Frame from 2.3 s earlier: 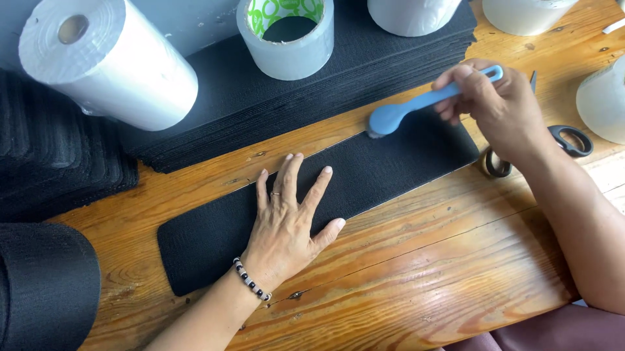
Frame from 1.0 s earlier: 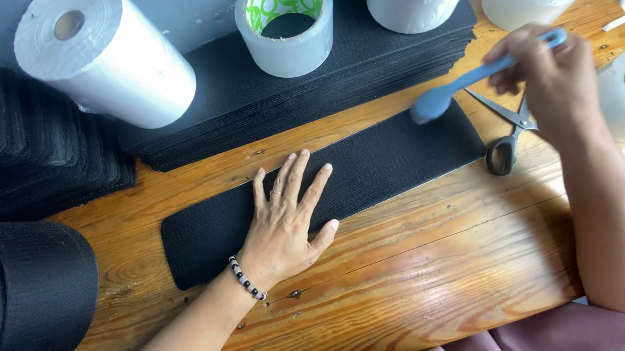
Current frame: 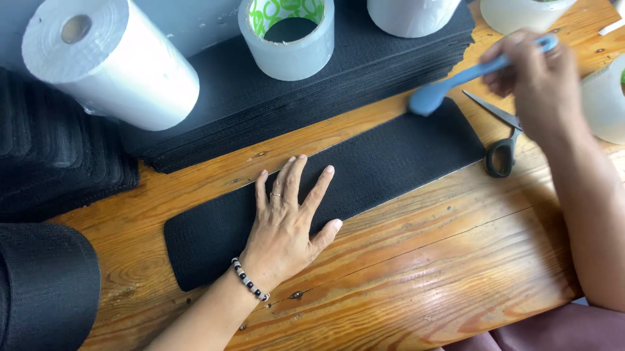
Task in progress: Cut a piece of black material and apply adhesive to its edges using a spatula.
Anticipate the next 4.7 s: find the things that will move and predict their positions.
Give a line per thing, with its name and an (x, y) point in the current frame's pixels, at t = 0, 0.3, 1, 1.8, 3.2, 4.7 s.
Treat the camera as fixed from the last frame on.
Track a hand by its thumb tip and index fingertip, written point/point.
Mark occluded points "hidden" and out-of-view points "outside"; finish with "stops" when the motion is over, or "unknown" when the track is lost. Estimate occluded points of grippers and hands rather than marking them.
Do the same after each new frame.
blue long-handled brush: (473, 74) (446, 96) (463, 83) (443, 99) (416, 110) (481, 70)
right hand: (512, 40)/(488, 62) (473, 61)/(453, 83) (496, 51)/(476, 71) (473, 66)/(455, 85) (445, 79)/(426, 98) (520, 35)/(495, 56)

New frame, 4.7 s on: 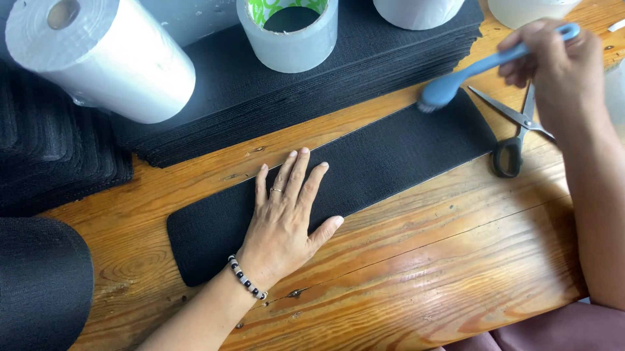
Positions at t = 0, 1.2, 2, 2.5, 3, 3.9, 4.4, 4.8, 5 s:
blue long-handled brush: (488, 64) (460, 81) (504, 54) (487, 62) (506, 54) (487, 68) (493, 67) (453, 88) (521, 49)
right hand: (531, 28)/(504, 50) (492, 45)/(466, 72) (551, 18)/(517, 42) (527, 27)/(502, 49) (550, 16)/(518, 42) (524, 34)/(503, 53) (532, 32)/(510, 51) (481, 52)/(458, 77) (568, 17)/(533, 35)

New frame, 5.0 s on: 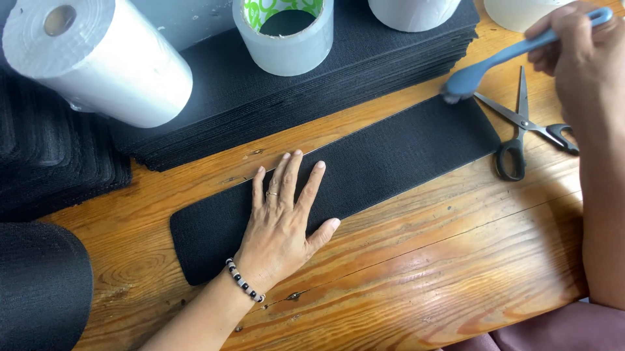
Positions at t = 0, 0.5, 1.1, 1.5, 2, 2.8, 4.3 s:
blue long-handled brush: (518, 50) (516, 50) (477, 67) (463, 81) (461, 85) (410, 154) (471, 72)
right hand: (563, 18)/(529, 36) (561, 17)/(528, 36) (514, 35)/(491, 56) (497, 47)/(479, 69) (494, 52)/(474, 68) (421, 116)/(410, 146) (504, 34)/(479, 62)

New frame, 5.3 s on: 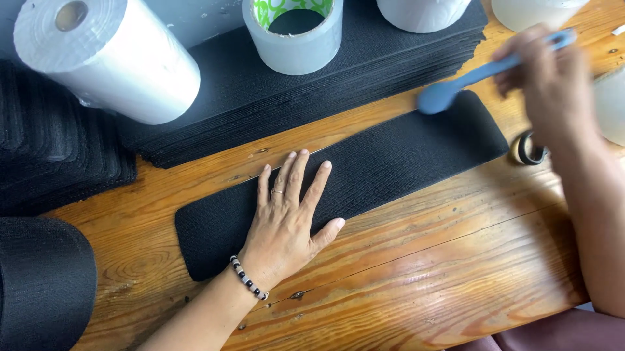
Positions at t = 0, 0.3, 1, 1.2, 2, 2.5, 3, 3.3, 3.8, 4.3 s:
blue long-handled brush: (486, 71) (512, 60) (496, 63) (501, 68) (499, 68) (472, 82) (462, 100) (513, 90) (508, 66) (531, 48)
right hand: (523, 33)/(499, 58) (558, 19)/(525, 47) (539, 22)/(507, 51) (544, 28)/(515, 52) (539, 29)/(510, 57) (506, 42)/(482, 67) (485, 57)/(465, 89) (536, 48)/(519, 74) (545, 22)/(516, 53) (583, 5)/(546, 34)

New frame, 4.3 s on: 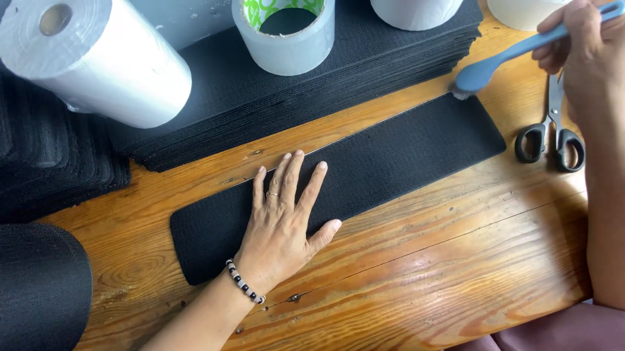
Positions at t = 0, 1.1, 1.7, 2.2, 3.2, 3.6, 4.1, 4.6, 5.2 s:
blue long-handled brush: (527, 46) (461, 86) (439, 103) (434, 102) (477, 82) (504, 112) (470, 92) (468, 82) (508, 54)
right hand: (580, 1)/(543, 31) (489, 50)/(468, 71) (461, 66)/(442, 94) (457, 64)/(438, 91) (507, 38)/(483, 68) (513, 65)/(504, 102) (494, 46)/(476, 77) (498, 46)/(477, 66) (556, 9)/(523, 38)

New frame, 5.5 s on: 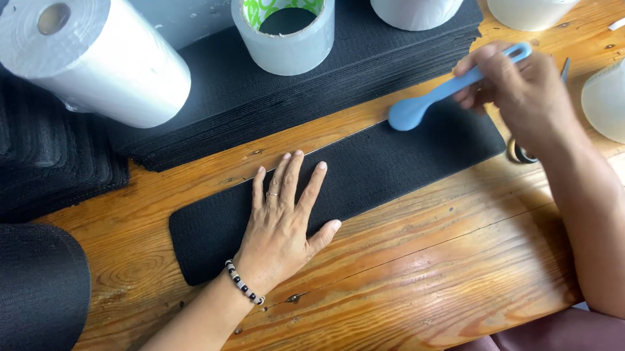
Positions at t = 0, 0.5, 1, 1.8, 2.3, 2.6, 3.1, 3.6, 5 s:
blue long-handled brush: (453, 86) (478, 73) (484, 78) (505, 107) (450, 110) (465, 76) (523, 51) (482, 66) (463, 79)
right hand: (482, 48)/(459, 75) (512, 35)/(485, 61) (517, 39)/(491, 64) (513, 65)/(505, 98) (467, 71)/(450, 98) (498, 41)/(474, 62) (566, 13)/(534, 38) (519, 29)/(493, 53) (499, 37)/(473, 65)

